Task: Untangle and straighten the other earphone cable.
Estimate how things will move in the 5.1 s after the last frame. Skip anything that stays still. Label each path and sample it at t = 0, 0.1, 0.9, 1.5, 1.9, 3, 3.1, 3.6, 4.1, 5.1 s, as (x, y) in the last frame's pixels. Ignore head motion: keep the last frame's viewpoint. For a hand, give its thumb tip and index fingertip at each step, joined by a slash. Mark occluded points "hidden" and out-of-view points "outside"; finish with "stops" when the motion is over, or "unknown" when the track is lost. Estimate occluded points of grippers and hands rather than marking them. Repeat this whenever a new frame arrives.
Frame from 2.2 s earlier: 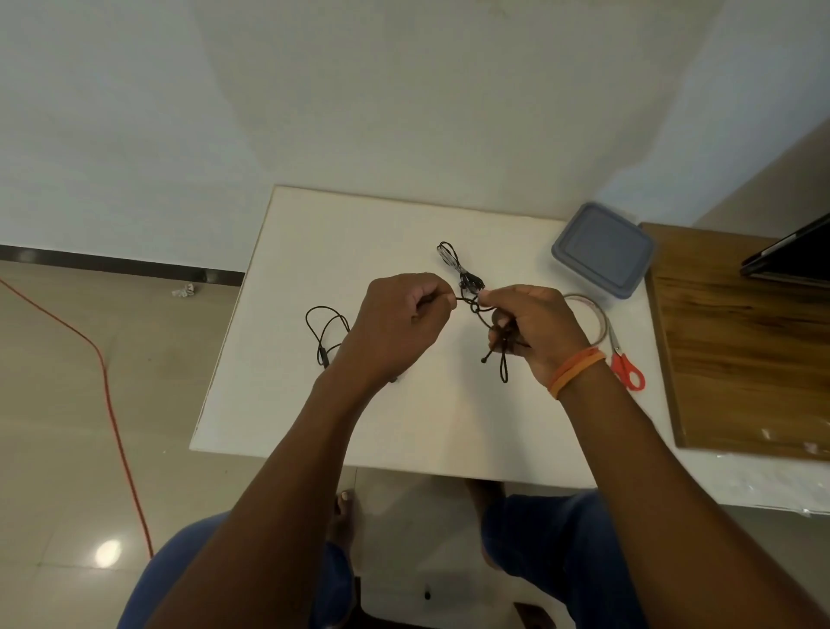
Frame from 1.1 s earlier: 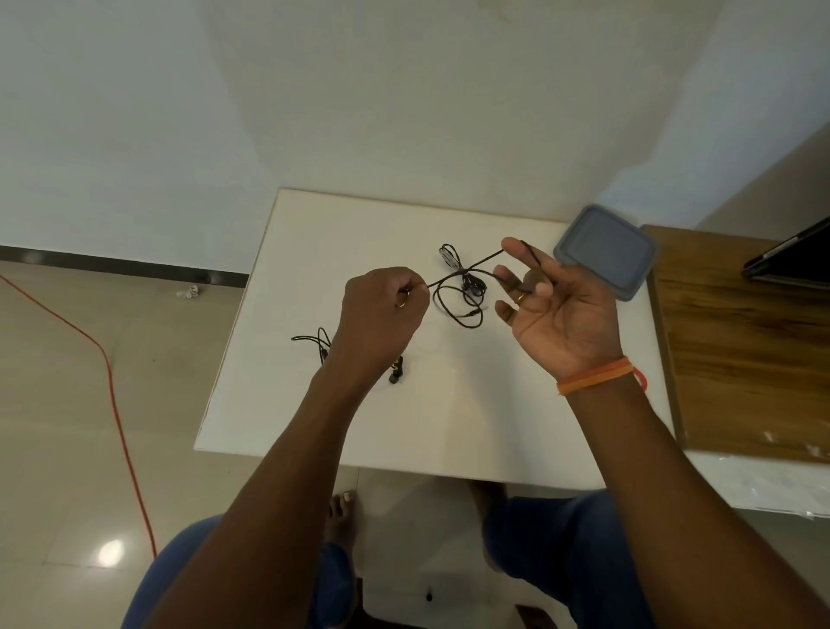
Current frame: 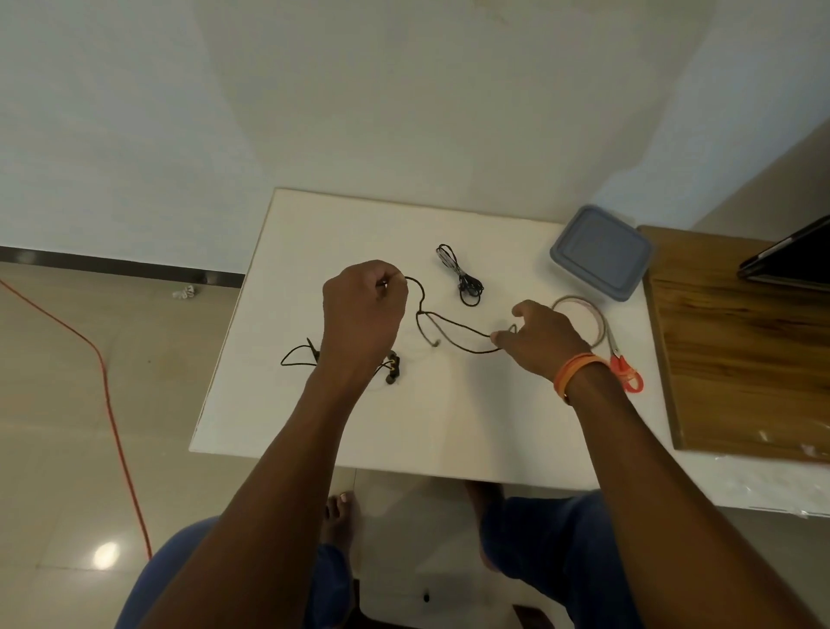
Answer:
black wired earphones: (420, 301) (421, 304) (423, 282) (413, 297) (409, 301) (421, 274) (420, 271) (408, 267) (423, 279) (422, 343)
left hand: (388, 280)/(400, 295) (400, 284)/(410, 300) (391, 274)/(406, 286) (356, 299)/(375, 303) (348, 305)/(365, 315) (387, 272)/(396, 281) (390, 273)/(401, 282) (365, 268)/(385, 276) (402, 284)/(421, 282) (442, 282)/(461, 282)
right hand: (489, 332)/(511, 314) (495, 332)/(509, 310) (462, 306)/(479, 332) (492, 307)/(481, 311) (482, 316)/(480, 330) (493, 281)/(483, 298) (507, 261)/(485, 286) (560, 274)/(556, 257) (485, 304)/(483, 299) (477, 311)/(478, 270)

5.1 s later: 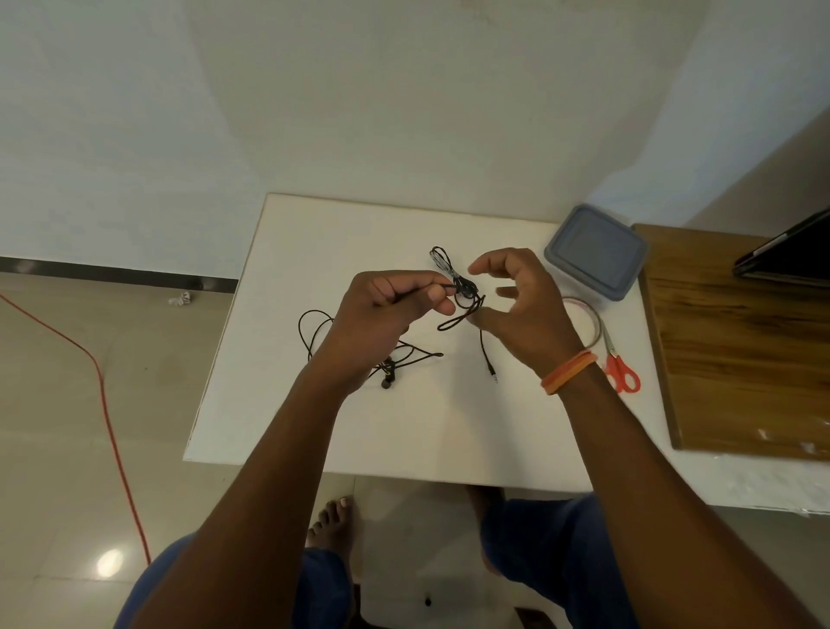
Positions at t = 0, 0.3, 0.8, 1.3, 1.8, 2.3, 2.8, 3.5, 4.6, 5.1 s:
black wired earphones: (415, 348) (412, 346) (413, 347) (399, 345) (403, 345) (400, 345) (394, 343) (393, 340) (380, 340) (339, 332)
left hand: (434, 287)/(453, 286) (432, 284)/(452, 282) (415, 277)/(431, 279) (387, 281)/(400, 281) (393, 292)/(407, 295) (389, 288)/(404, 292) (366, 287)/(382, 292) (374, 311)/(385, 319) (361, 307)/(371, 308) (428, 310)/(452, 271)
right hand: (470, 314)/(470, 273) (461, 309)/(465, 294) (454, 316)/(438, 306) (489, 288)/(489, 296) (493, 280)/(487, 275) (496, 286)/(490, 289) (509, 264)/(500, 267) (497, 277)/(500, 287) (509, 286)/(504, 295) (459, 284)/(447, 274)

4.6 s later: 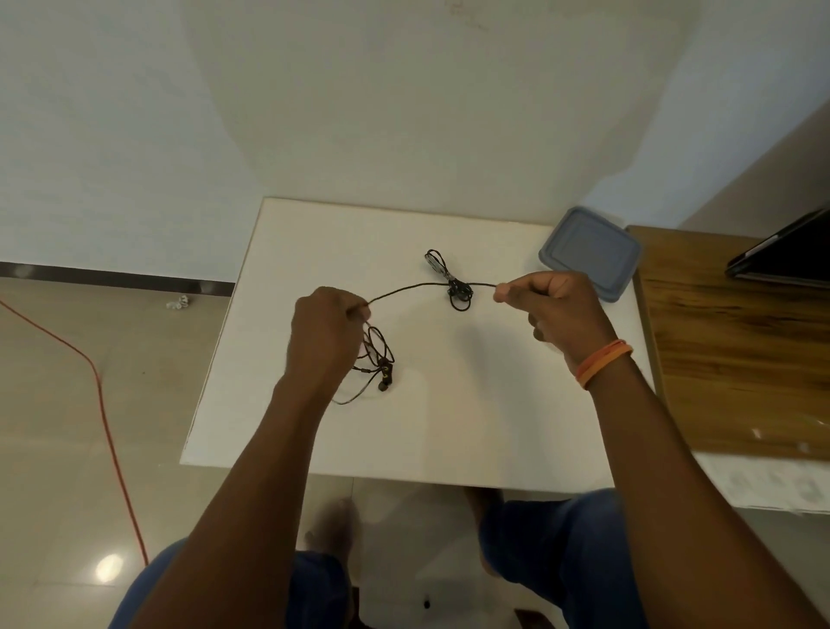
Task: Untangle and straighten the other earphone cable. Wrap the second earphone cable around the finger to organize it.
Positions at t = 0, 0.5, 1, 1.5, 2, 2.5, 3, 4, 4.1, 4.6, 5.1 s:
black wired earphones: (376, 342) (334, 336) (326, 337) (387, 346) (424, 368) (437, 351) (409, 373) (414, 378) (419, 377) (389, 368) (401, 361)
left hand: (357, 310)/(367, 311) (423, 313)/(447, 274) (440, 297)/(439, 297) (360, 259)/(359, 253) (445, 333)/(439, 350) (479, 388)/(525, 386) (401, 306)/(409, 233) (437, 279)/(462, 393) (441, 284)/(460, 391) (369, 254)/(383, 236) (393, 261)/(402, 253)
right hand: (503, 289)/(499, 297) (454, 287)/(441, 277) (428, 289)/(415, 283) (421, 279)/(412, 301) (449, 302)/(451, 324) (443, 323)/(447, 340) (401, 324)/(396, 337) (436, 313)/(434, 307) (438, 304)/(434, 300) (381, 331)/(382, 348) (392, 323)/(408, 340)

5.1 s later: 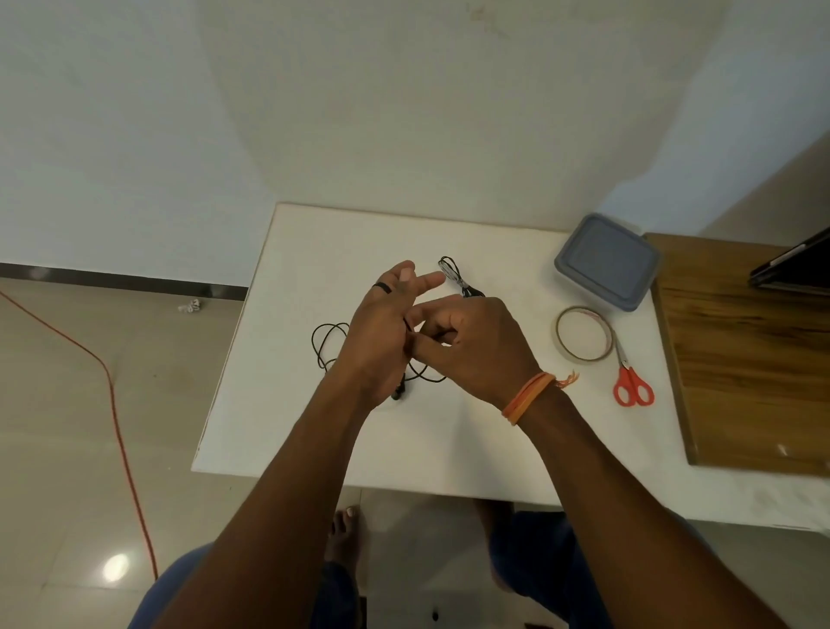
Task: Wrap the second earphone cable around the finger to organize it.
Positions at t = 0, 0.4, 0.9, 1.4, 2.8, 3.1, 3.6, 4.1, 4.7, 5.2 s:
black wired earphones: (415, 370) (415, 371) (427, 375) (442, 350) (404, 378) (422, 370) (436, 364) (420, 369) (426, 367) (438, 358)
left hand: (409, 268)/(417, 260) (402, 268)/(407, 254) (408, 309)/(431, 280) (429, 276)/(464, 365) (365, 269)/(373, 239) (407, 291)/(420, 301) (423, 274)/(416, 314) (397, 264)/(429, 309) (435, 292)/(426, 337) (435, 321)/(408, 333)
right hand: (407, 331)/(423, 349) (405, 326)/(409, 331) (427, 349)/(424, 329) (452, 317)/(450, 307) (417, 338)/(404, 356) (432, 321)/(434, 351) (444, 316)/(443, 305) (418, 326)/(417, 292) (456, 298)/(467, 321) (498, 281)/(481, 300)

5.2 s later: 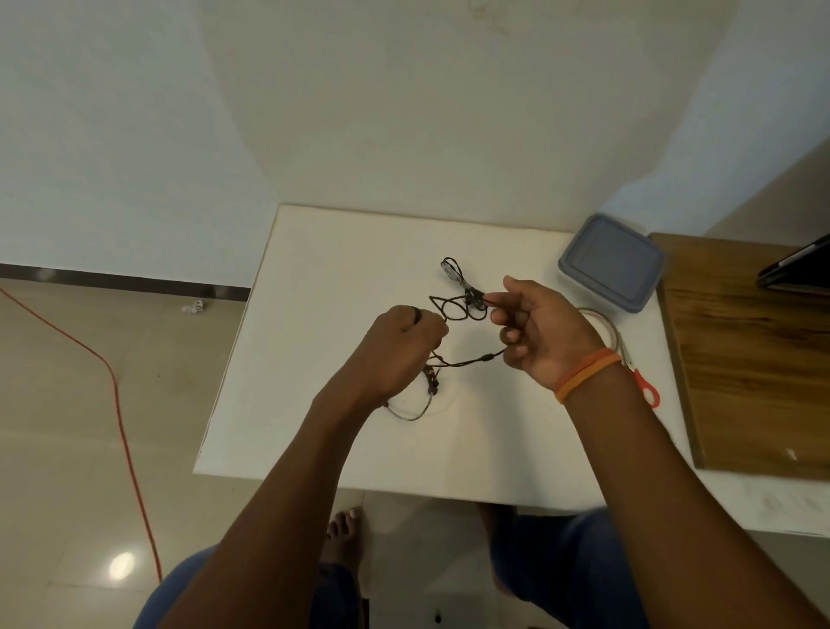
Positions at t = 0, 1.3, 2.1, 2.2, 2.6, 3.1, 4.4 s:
black wired earphones: (441, 361) (438, 391) (433, 382) (430, 374) (421, 372) (435, 372) (479, 376)
left hand: (438, 324)/(410, 335) (449, 282)/(488, 366) (423, 272)/(416, 329) (425, 274)/(417, 328) (408, 263)/(390, 315) (367, 258)/(411, 269) (449, 284)/(461, 371)
right hand: (502, 283)/(484, 302) (438, 299)/(432, 313) (445, 312)/(436, 296) (435, 310)/(425, 292) (421, 312)/(409, 299) (440, 283)/(455, 332) (448, 307)/(472, 344)

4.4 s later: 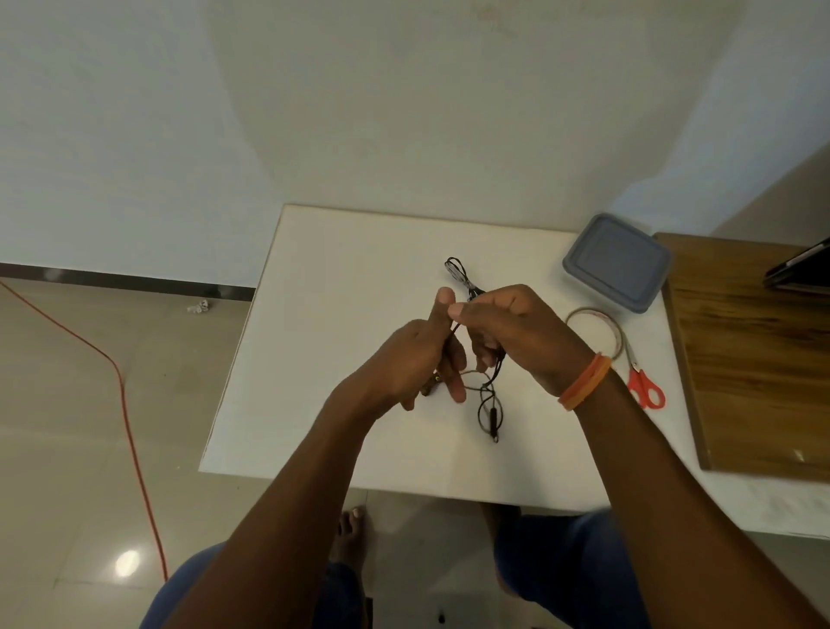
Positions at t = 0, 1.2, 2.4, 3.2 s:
black wired earphones: (482, 376) (462, 347) (430, 341) (428, 355)
left hand: (453, 284)/(464, 370) (441, 303)/(441, 337) (416, 269)/(395, 321) (397, 255)/(383, 314)
right hand: (452, 307)/(476, 344) (466, 298)/(463, 307) (428, 306)/(421, 302) (413, 323)/(429, 375)

